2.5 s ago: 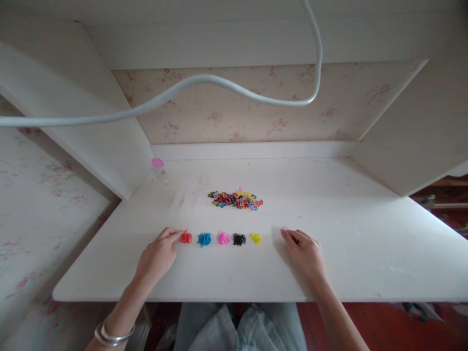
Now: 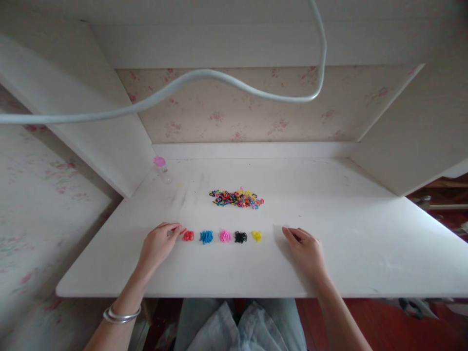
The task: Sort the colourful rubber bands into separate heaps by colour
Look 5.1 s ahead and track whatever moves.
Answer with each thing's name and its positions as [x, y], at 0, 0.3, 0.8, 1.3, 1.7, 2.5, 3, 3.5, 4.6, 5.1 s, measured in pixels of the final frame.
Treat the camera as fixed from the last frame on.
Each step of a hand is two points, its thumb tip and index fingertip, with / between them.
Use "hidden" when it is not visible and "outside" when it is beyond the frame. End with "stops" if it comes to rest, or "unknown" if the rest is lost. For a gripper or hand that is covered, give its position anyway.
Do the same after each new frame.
pink rubber band: hidden hidden hidden hidden hidden [255, 207] [255, 209] [230, 234] hidden hidden
left hand: [181, 227]/[182, 227] [183, 228]/[186, 228] [179, 233]/[184, 231] [169, 242]/[169, 238] [163, 241]/[165, 236] [168, 239]/[169, 236] stops
right hand: [286, 229]/[283, 235] [285, 229]/[283, 236] [285, 229]/[283, 236] [281, 227]/[278, 232] [256, 213]/[255, 213] [255, 211]/[253, 210] [256, 211]/[253, 212] [236, 235]/[231, 238] [232, 240]/[230, 244] [261, 210]/[259, 209]

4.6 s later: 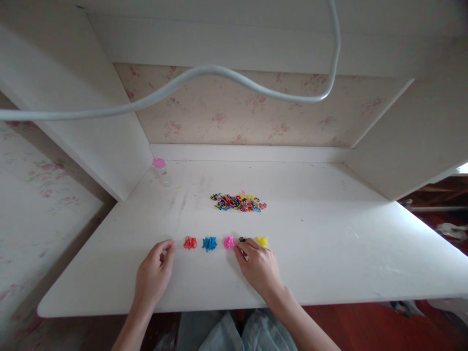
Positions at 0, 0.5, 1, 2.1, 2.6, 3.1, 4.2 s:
blue rubber band: hidden hidden [261, 209] [268, 215] [262, 222] [249, 249] [209, 242]
blue rubber band: hidden hidden [262, 210] [269, 215] [264, 224] [253, 251] [265, 264]
left hand: [173, 247]/[173, 244] [173, 246]/[172, 243] [173, 245]/[172, 242] [173, 246]/[172, 243] [223, 255]/[223, 245] [249, 254]/[248, 246] [208, 246]/[205, 248]
right hand: [239, 247]/[235, 251] [265, 215]/[262, 214] [264, 210]/[261, 211] [273, 212]/[270, 216] [268, 221]/[265, 226] [256, 244]/[254, 255] [270, 264]/[267, 272]

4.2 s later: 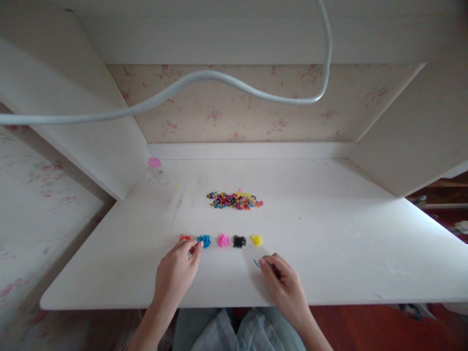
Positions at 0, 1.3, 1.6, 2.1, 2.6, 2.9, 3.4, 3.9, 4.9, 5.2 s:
blue rubber band: [257, 263] [256, 264] [255, 264] [256, 264] [234, 258] [205, 245] [199, 241] hidden hidden hidden
left hand: [200, 244]/[198, 246] [200, 241]/[201, 242] [201, 241]/[201, 243] [201, 240]/[202, 241] [178, 249]/[177, 246] [176, 255]/[178, 251] [175, 257]/[177, 253] [176, 256]/[177, 253] stops
right hand: [262, 263]/[259, 271] [260, 265]/[257, 271] [261, 264]/[258, 271] [262, 264]/[258, 272] [240, 264]/[235, 264] [211, 249]/[207, 250] [203, 245]/[201, 250] [242, 238]/[238, 240] [265, 206]/[260, 206] [271, 205]/[265, 207]

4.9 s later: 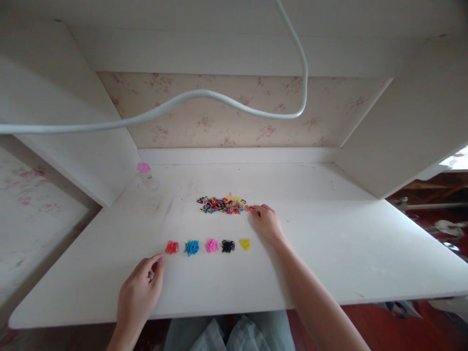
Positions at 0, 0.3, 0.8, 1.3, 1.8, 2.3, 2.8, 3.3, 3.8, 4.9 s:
red rubber band: [250, 208] [254, 208] [259, 206] [258, 210] [209, 267] [164, 250] [167, 247] hidden hidden hidden
red rubber band: hidden hidden hidden [256, 216] [256, 216] [256, 216] [256, 214] [257, 215] [174, 249] hidden
left hand: [164, 261]/[162, 259] [164, 262]/[162, 259] [163, 262]/[162, 258] [162, 262]/[163, 259] [203, 277]/[209, 265] [162, 259]/[163, 251] [164, 255]/[165, 247] [156, 258]/[159, 254] [150, 258]/[154, 258] [155, 259]/[156, 258]
right hand: [254, 210]/[250, 210] [259, 209]/[254, 211] [264, 207]/[260, 205] [263, 211]/[260, 209] [213, 265]/[208, 263] [259, 222]/[258, 220] [259, 214]/[257, 215] [259, 216]/[256, 218] [178, 251]/[180, 258] [258, 216]/[258, 208]

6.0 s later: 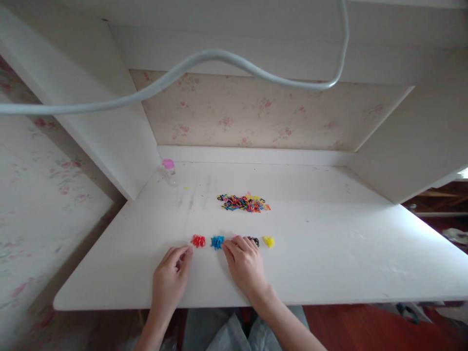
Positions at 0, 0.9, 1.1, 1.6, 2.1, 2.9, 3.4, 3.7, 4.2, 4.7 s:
left hand: [191, 252]/[191, 251] [191, 251]/[191, 251] [192, 251]/[191, 250] [235, 227]/[234, 229] [260, 213]/[257, 213] [259, 211]/[260, 213] [260, 209]/[260, 213] [263, 209]/[262, 211] [264, 205]/[263, 205] [262, 205]/[262, 206]
right hand: [225, 245]/[223, 248] [246, 243]/[241, 242] [281, 222]/[275, 222] [287, 216]/[283, 218] stops

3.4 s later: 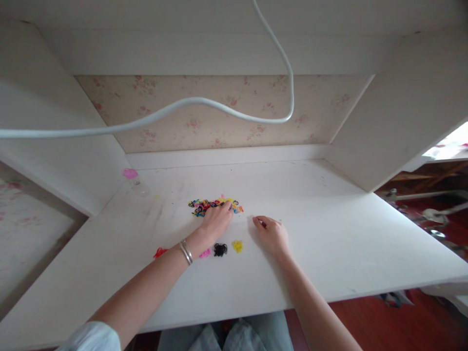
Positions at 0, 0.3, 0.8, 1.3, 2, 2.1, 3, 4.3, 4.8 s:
red rubber band: hidden hidden [228, 205] [229, 207] [163, 246] [160, 249] hidden hidden hidden
yellow rubber band: hidden hidden hidden hidden hidden hidden [232, 219] [240, 244] hidden
left hand: [228, 214]/[231, 216] [232, 213]/[233, 215] [232, 208]/[233, 208] [229, 209]/[231, 209] [161, 247]/[164, 243] [155, 252]/[158, 245] [141, 254]/[143, 252] [147, 254]/[147, 251] [202, 245]/[203, 244]
right hand: [256, 218]/[254, 222] [256, 219]/[254, 221] [256, 219]/[254, 222] [256, 219]/[254, 222] [256, 221]/[254, 223] [256, 221]/[255, 222] [237, 222]/[235, 221] [245, 243]/[240, 246] [255, 237]/[249, 238]

